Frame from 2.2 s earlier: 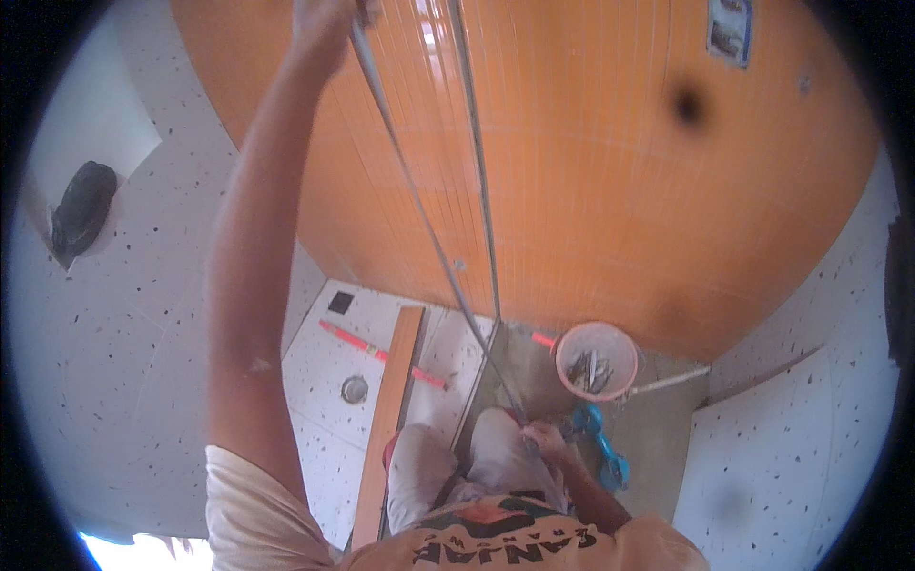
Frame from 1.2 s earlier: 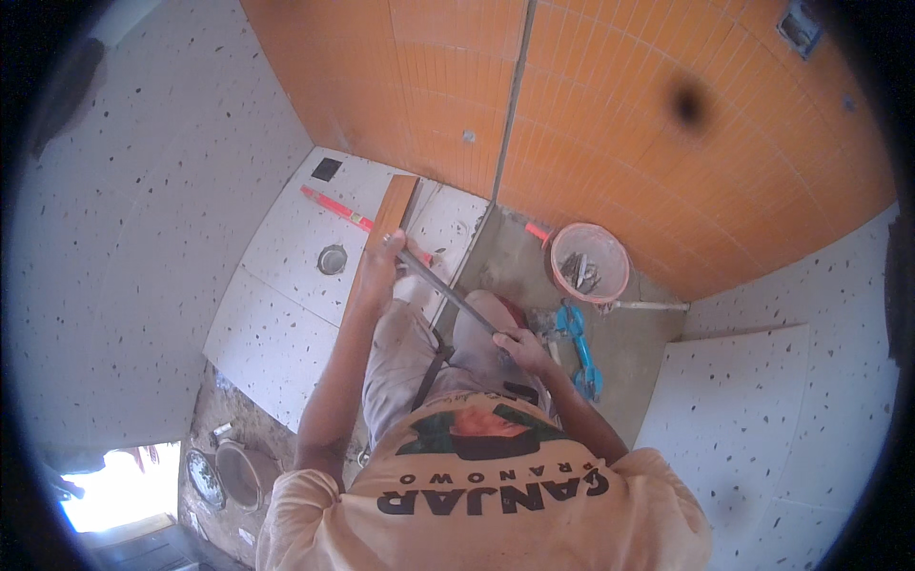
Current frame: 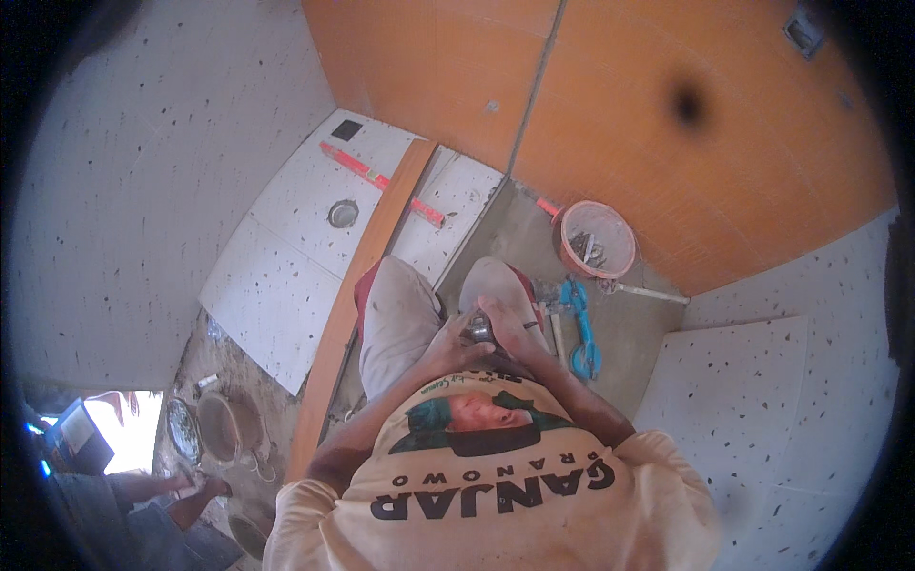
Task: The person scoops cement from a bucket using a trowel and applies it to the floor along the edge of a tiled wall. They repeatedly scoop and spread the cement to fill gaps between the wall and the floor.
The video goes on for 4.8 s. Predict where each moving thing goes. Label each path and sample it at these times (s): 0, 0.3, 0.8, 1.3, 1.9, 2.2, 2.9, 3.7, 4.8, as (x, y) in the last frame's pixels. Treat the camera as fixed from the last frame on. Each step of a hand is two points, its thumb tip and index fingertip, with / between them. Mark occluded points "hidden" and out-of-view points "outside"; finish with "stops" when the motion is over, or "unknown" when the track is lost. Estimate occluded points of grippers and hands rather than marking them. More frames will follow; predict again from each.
tape measure: (479, 328) (473, 321) (532, 299) (537, 359) (537, 359) (537, 359) hidden hidden hidden
long metal tile trim strip: (472, 231) (472, 231) (472, 231) (448, 267) (446, 267) (446, 268) (454, 258) (444, 256) (238, 525)
wooden-handled trowel: hidden hidden (457, 362) (457, 362) (457, 362) (451, 369) (461, 367) (458, 327) (360, 385)
left hand: (493, 349)/(482, 317) (490, 344)/(474, 318) (365, 304)/(364, 309) (405, 355)/(399, 350) (401, 354)/(396, 352) (402, 354)/(394, 348) (414, 330)/(405, 327) (399, 329)/(389, 330) (308, 527)/(311, 527)
right hand: (485, 304)/(480, 304) (477, 306)/(471, 311) (535, 284)/(536, 292) (514, 339)/(528, 327) (491, 362)/(496, 345) (483, 383)/(479, 371) (490, 386)/(489, 368) (491, 348)/(488, 335) (405, 346)/(393, 339)

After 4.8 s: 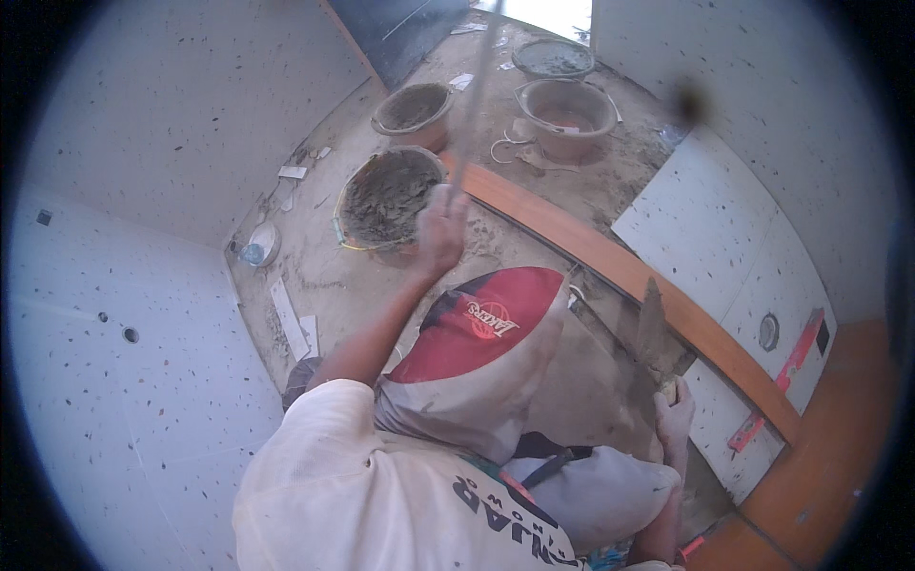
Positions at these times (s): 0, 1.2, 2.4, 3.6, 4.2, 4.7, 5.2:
long metal tile trim strip: (476, 93) (343, 127) (366, 101) (370, 102) (353, 108) stops
wooden-handled trowel: (655, 347) (390, 170) (413, 194) (401, 204) (401, 197) (442, 208) (483, 245)
cement bucket with yellow handle: (392, 203) (402, 206) (418, 194) (420, 195) (422, 200) stops
left hand: (461, 199)/(459, 201) (352, 192)/(353, 200) (371, 179)/(371, 186) (373, 179)/(374, 183) (363, 181)/(365, 191) (364, 179)/(365, 186) (365, 174)/(365, 181)
right hand: (660, 397)/(668, 381) (432, 166)/(435, 162) (448, 232)/(462, 227) (446, 245)/(455, 236) (462, 249)/(469, 233) (514, 258)/(511, 235) (546, 289)/(549, 274)

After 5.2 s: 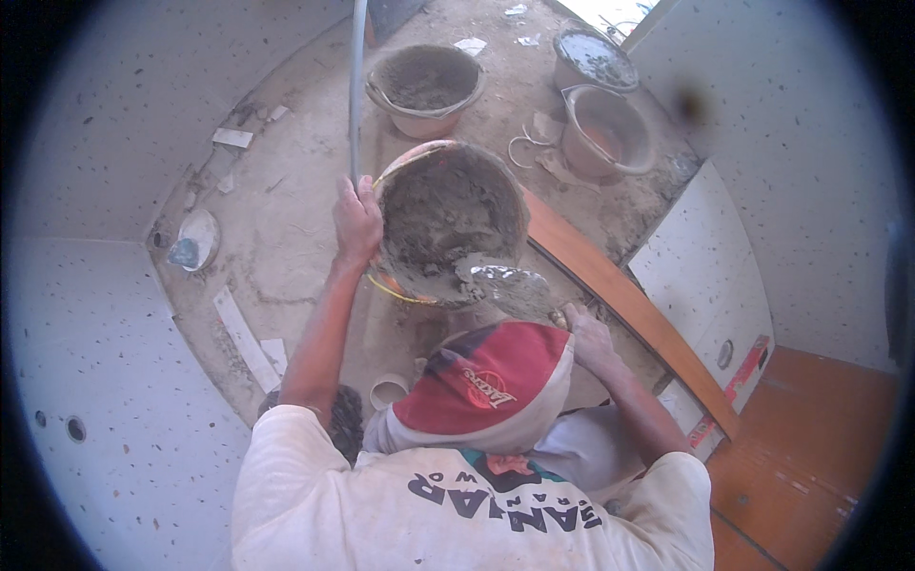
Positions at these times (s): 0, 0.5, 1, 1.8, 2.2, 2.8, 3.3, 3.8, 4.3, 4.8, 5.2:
long metal tile trim strip: (356, 74) (373, 78) (395, 78) (387, 64) (320, 28) outside (610, 13) (732, 107) (758, 208) (771, 323) (731, 344)
wooden-handled trowel: (525, 295) (556, 258) (493, 261) (477, 272) (622, 290) (664, 457) (664, 498) (660, 488) (656, 478) (667, 498) (665, 481)
cement bucket with yellow handle: (448, 223) (449, 224) (458, 228) (450, 222) (367, 191) (415, 200) (533, 302) (579, 341) stops
left hand: (365, 179)/(358, 182) (375, 179)/(370, 184) (390, 180)/(384, 185) (372, 180)/(370, 180) (300, 187)/(297, 168) (403, 132)/(384, 121) (571, 161)/(543, 141) (622, 200)/(599, 170) (676, 278)/(651, 265) (662, 382)/(649, 379) (628, 391)/(623, 386)
right hand: (566, 329)/(568, 311) (622, 290)/(620, 268) (562, 278)/(552, 263) (534, 313)/(527, 282) (649, 349)/(651, 319) (632, 495)/(641, 490) (637, 509)/(634, 513) (638, 494)/(640, 493) (630, 488)/(632, 486) (640, 512)/(640, 512) (645, 489)/(647, 487)

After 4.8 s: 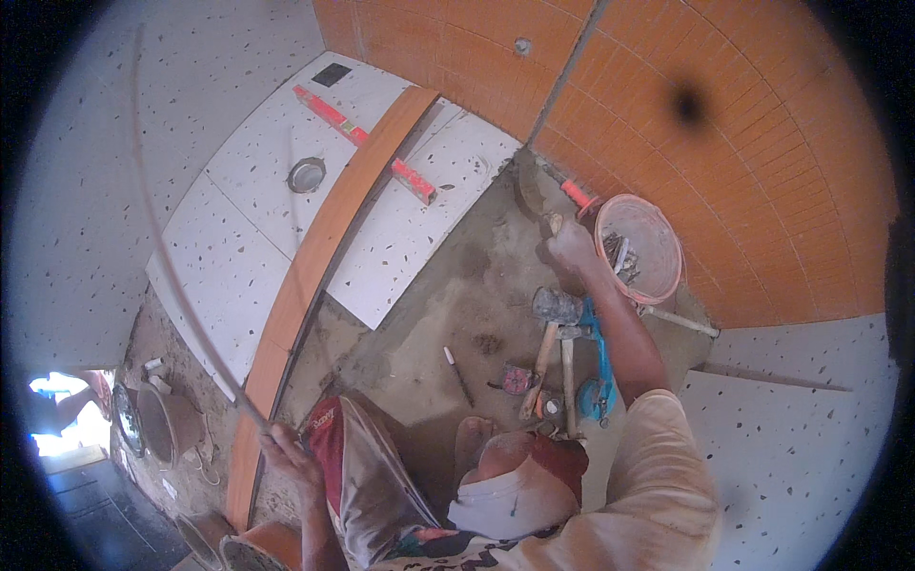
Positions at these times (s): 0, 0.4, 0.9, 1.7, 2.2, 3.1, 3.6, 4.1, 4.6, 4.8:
long metal tile trim strip: (164, 257) (244, 243) (241, 250) (268, 238) (268, 234) (276, 241) stops
wooden-handled trowel: (536, 193) (518, 185) (521, 195) (523, 198) (531, 179) (537, 201) (512, 208) (513, 221) (505, 227) (512, 221)
left hand: (275, 429)/(286, 430) (318, 429)/(320, 423) (320, 424)/(318, 418) (326, 414)/(328, 407) (327, 411)/(330, 408) stops
right hand: (559, 241)/(563, 234) (530, 222)/(532, 212) (545, 232)/(545, 229) (553, 235)/(552, 230) (559, 210)/(563, 208) (550, 224)/(552, 224) (530, 258)/(538, 259) (545, 263)/(549, 256) (531, 280)/(536, 266) (543, 276)/(548, 261)

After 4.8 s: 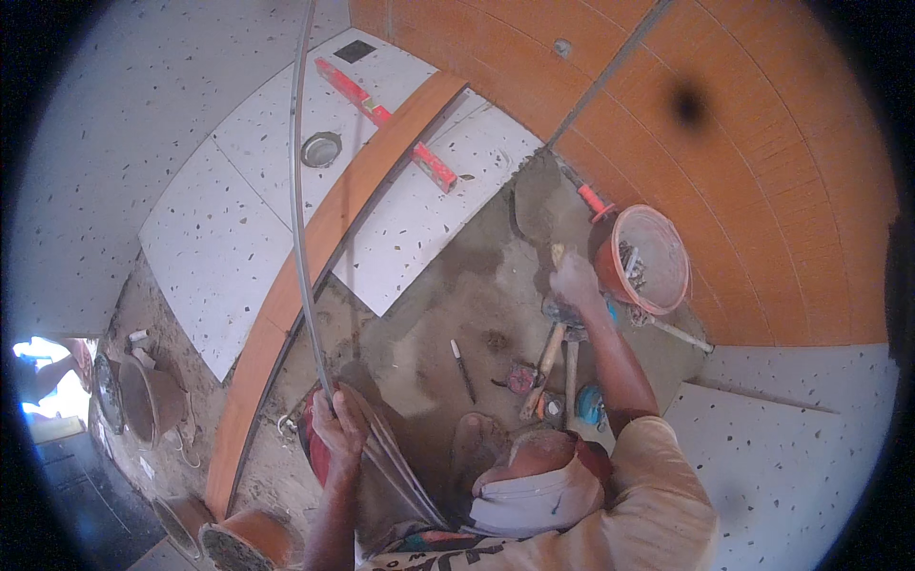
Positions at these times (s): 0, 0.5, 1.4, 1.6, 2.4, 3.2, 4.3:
wooden-handled trowel: (536, 217) (532, 209) (531, 218) (522, 229) (521, 240) (515, 209) (542, 179)
right hand: (562, 275)/(567, 262) (560, 254)/(562, 246) (548, 269)/(553, 268) (538, 277)/(547, 276) (524, 287)/(525, 290) (524, 259)/(531, 258) (545, 217)/(549, 209)

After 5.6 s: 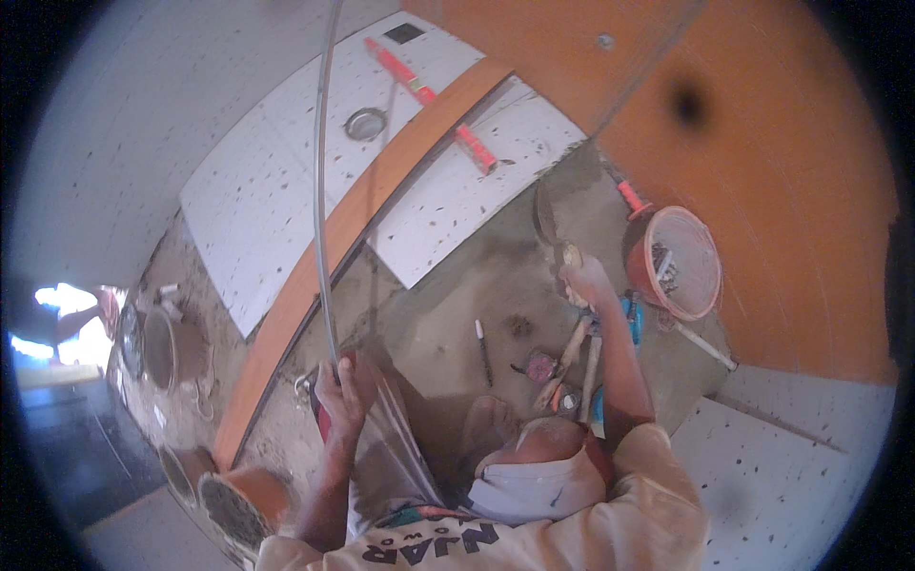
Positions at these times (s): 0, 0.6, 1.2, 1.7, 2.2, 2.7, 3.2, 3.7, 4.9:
long metal tile trim strip: (317, 178) (153, 450) (199, 532) (210, 533) (204, 531) (205, 535) (168, 527) (156, 525) (72, 360)
wooden-handled trowel: (550, 226) (366, 325) (230, 511) (246, 501) (228, 509) (234, 504) (252, 501) (248, 526) (514, 290)
cement bucket with yellow handle: (246, 508) (246, 508) (254, 491) (259, 491) (257, 489) (259, 490) (262, 488) (260, 488) hidden
left hand: (344, 363)/(344, 363) (216, 504)/(215, 501) (247, 548)/(250, 546) (246, 544)/(250, 540) (247, 542)/(251, 540) (248, 544)/(250, 539) (251, 543)/(256, 540) (250, 543)/(254, 542) (141, 421)/(145, 410)
right hand: (565, 273)/(566, 272) (438, 381)/(426, 346) (211, 486)/(206, 475) (237, 494)/(235, 476) (217, 498)/(216, 478) (233, 497)/(240, 485) (256, 498)/(261, 481) (254, 514)/(264, 503) (520, 318)/(538, 303)

